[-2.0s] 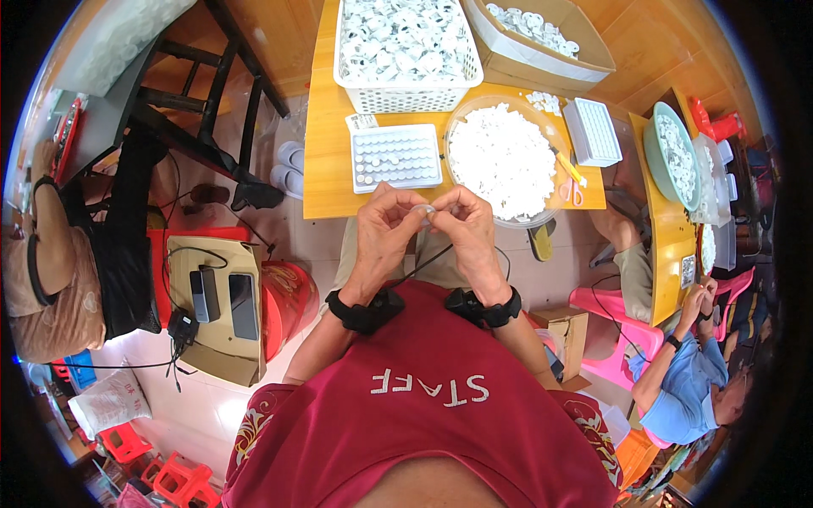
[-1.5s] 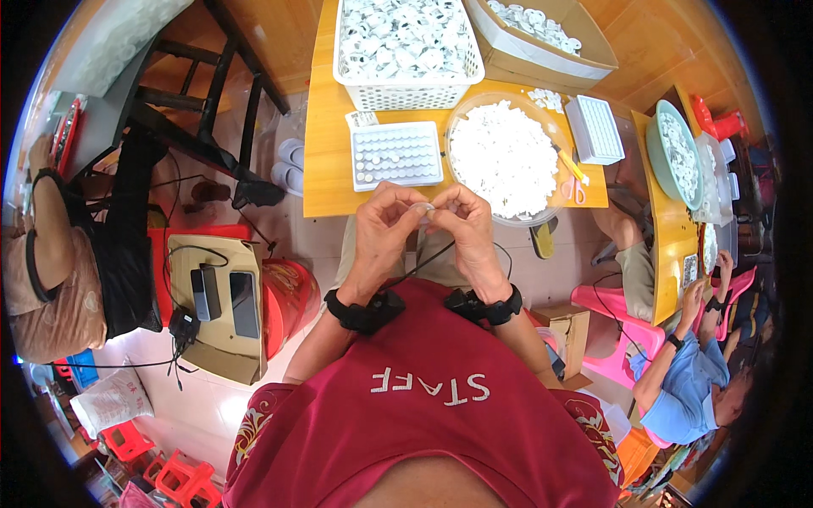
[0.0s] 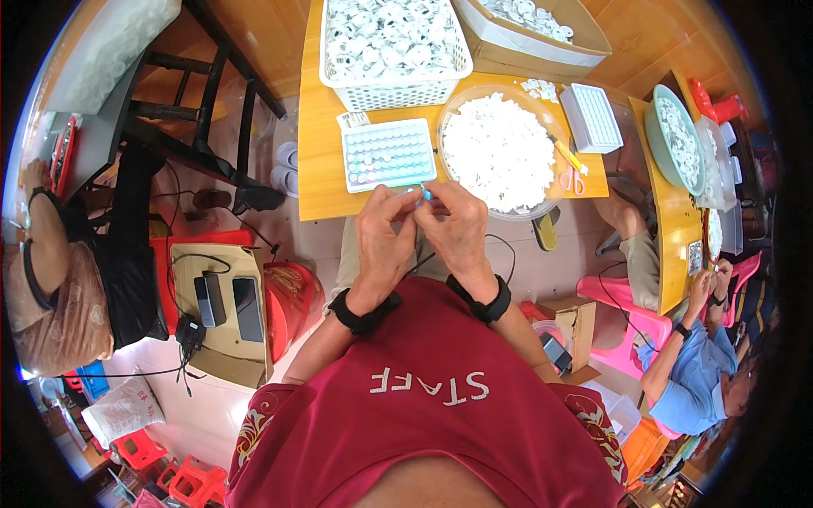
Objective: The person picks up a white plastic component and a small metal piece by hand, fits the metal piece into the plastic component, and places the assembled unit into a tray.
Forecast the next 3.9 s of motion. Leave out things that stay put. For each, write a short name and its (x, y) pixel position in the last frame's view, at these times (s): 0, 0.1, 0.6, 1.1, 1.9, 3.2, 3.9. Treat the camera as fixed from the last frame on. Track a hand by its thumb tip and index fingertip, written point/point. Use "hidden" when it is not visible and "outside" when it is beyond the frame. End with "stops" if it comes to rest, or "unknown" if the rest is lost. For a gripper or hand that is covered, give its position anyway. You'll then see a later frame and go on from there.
round white plastic housing: (426, 193) (426, 193) (416, 189) (414, 179) (553, 20) hidden hidden
round white plastic housing: hidden hidden hidden hidden hidden (403, 138) (387, 181)
left hand: (416, 210)/(420, 191) (417, 210)/(421, 191) (412, 197)/(410, 183) (407, 186)/(405, 179) (341, 175)/(339, 170) (361, 168)/(364, 156) (384, 183)/(382, 170)
right hand: (425, 201)/(427, 187) (425, 202)/(427, 186) (430, 198)/(430, 183) (425, 188)/(423, 174) (551, 27)/(546, 17) (418, 133)/(404, 124) (396, 188)/(395, 176)

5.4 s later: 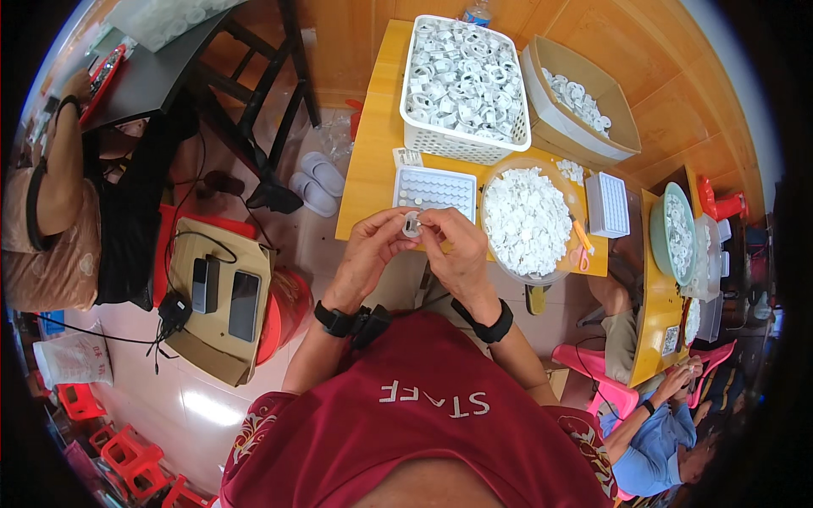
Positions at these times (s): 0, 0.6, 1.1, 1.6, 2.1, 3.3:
round white plastic housing: (412, 226) (414, 228) (424, 240) (400, 221) (403, 222) (412, 232)
silver button cell battery: (418, 201) (418, 201) (418, 201) (415, 197) (423, 209) (414, 228)
left hand: (397, 218)/(415, 211) (403, 220)/(418, 214) (413, 231)/(428, 228) (381, 215)/(402, 211) (385, 215)/(405, 211) (399, 223)/(414, 219)
right hand: (426, 227)/(426, 218) (426, 230)/(425, 219) (428, 238)/(435, 229) (422, 201)/(421, 197) (431, 211)/(430, 206) (422, 233)/(422, 226)

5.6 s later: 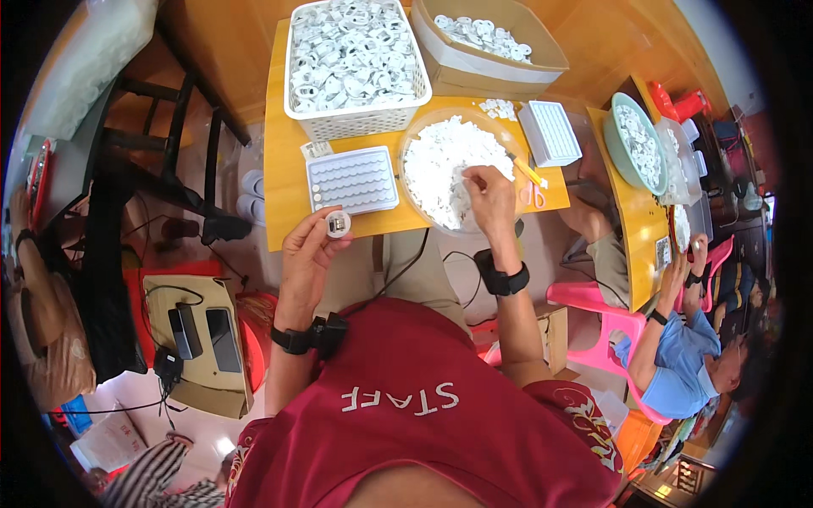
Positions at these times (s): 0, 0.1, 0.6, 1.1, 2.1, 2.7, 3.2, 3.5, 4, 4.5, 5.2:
round white plastic housing: (337, 224) (338, 223) (341, 227) (342, 226) (354, 229) (358, 239) (361, 239) (363, 234) (361, 224) (359, 226) (364, 217)
small white plastic cover: hidden hidden hidden hidden (397, 207) (358, 236) (362, 237) (364, 232) (362, 223) (360, 225) (364, 217)
left hand: (322, 222)/(336, 209) (322, 221)/(337, 209) (323, 225)/(339, 213) (325, 224)/(340, 213) (335, 225)/(352, 212) (344, 229)/(360, 217) (348, 230)/(363, 219) (355, 229)/(365, 215) (357, 224)/(361, 214) (356, 227)/(359, 217) (362, 234)/(356, 204)
right hand: (463, 183)/(461, 176) (466, 185)/(465, 178) (448, 189)/(450, 183) (439, 188)/(439, 178) (408, 206)/(400, 194) (371, 231)/(359, 224) (373, 230)/(362, 227) (372, 226)/(365, 217) (368, 226)/(369, 219) (367, 227)/(369, 222) (369, 217)/(368, 202)

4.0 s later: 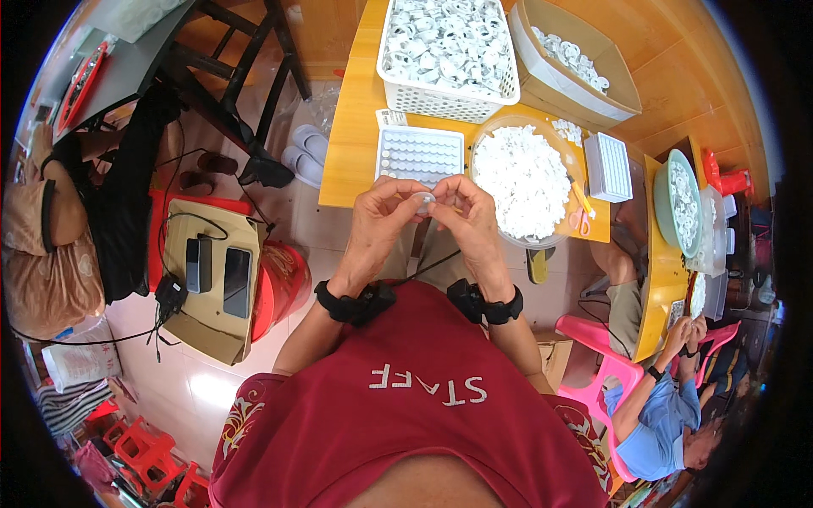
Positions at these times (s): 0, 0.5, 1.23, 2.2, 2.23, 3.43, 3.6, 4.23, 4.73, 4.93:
round white plastic housing: (426, 201) (424, 202) (429, 195) (431, 199) (431, 198) (455, 189) (543, 110) hidden hidden hidden
small white plastic cover: (427, 199) (426, 201) (429, 195) hidden hidden hidden (543, 110) hidden hidden hidden
left hand: (422, 199)/(428, 191) (422, 202)/(428, 193) (422, 211)/(424, 180) (414, 211)/(430, 191) (414, 210)/(430, 190) (414, 200)/(414, 173) (383, 187)/(376, 161) (361, 186)/(363, 174) (367, 190)/(369, 179) (360, 192)/(363, 180)
right hand: (432, 204)/(435, 198) (432, 205)/(436, 201) (435, 197)/(438, 182) (434, 204)/(436, 189) (434, 203)/(437, 189) (456, 191)/(456, 185) (553, 117)/(553, 115) (416, 154)/(413, 148) (452, 70)/(457, 59) (455, 70)/(457, 59)

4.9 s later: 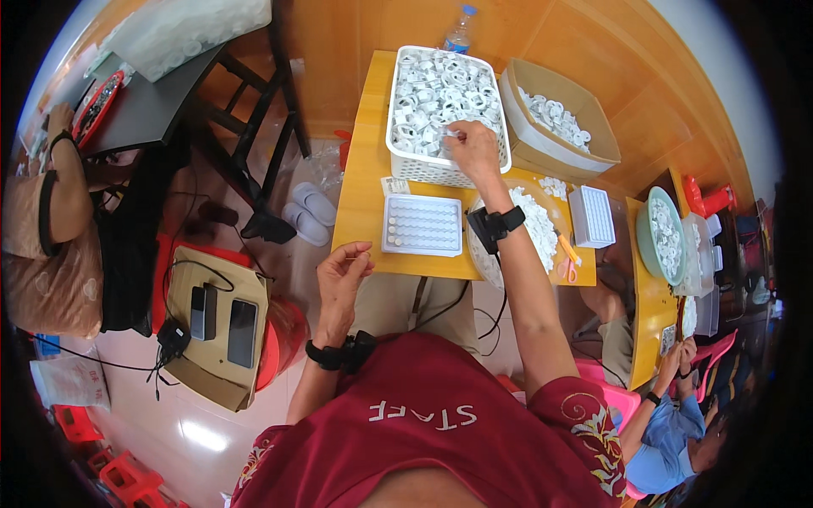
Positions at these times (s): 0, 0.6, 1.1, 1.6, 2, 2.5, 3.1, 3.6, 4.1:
round white plastic housing: (451, 133) (446, 169) (409, 264) (387, 260) (373, 255) (377, 254) (388, 260) (393, 264) (394, 266)
left hand: (366, 255)/(368, 244) (373, 252)/(376, 242) (390, 258)/(403, 244) (374, 259)/(387, 246) (358, 256)/(371, 247) (360, 255)/(374, 244) (377, 256)/(387, 249) (387, 255)/(394, 247) (385, 258)/(395, 250)
right hand: (448, 139)/(450, 127) (459, 168)/(443, 161) (418, 257)/(412, 249) (416, 240)/(411, 237) (397, 232)/(395, 226) (397, 228)/(396, 225) (401, 260)/(398, 252) (404, 257)/(399, 253) (407, 262)/(405, 256)

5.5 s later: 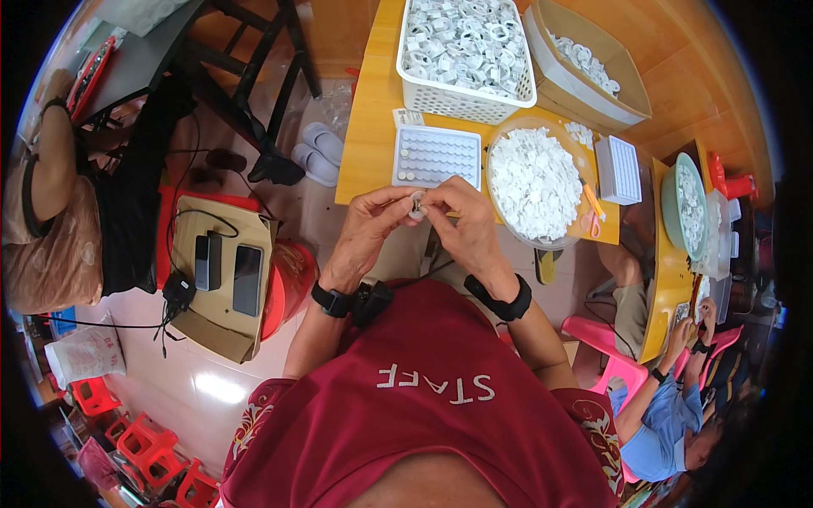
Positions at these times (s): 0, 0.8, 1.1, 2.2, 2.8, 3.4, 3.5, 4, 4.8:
round white plastic housing: (417, 208) (422, 200) (424, 201) (370, 190) (386, 193) (402, 199) (402, 198) (403, 202) (422, 206)
silver button cell battery: (410, 175) (410, 175) (410, 175) (410, 175) (413, 172) (405, 192) (404, 192) hidden hidden
left hand: (410, 203)/(420, 190) (406, 194)/(423, 186) (407, 193)/(424, 186) (351, 188)/(367, 178) (368, 191)/(382, 181) (388, 193)/(400, 180) (388, 192)/(400, 180) (391, 195)/(400, 185) (412, 200)/(422, 189)
right hand: (430, 207)/(431, 202) (490, 186)/(490, 182) (534, 189)/(539, 180) (424, 175)/(426, 170) (422, 175)/(421, 171) (418, 198)/(418, 190) (418, 199)/(418, 191) (418, 198)/(416, 189) (426, 205)/(430, 197)

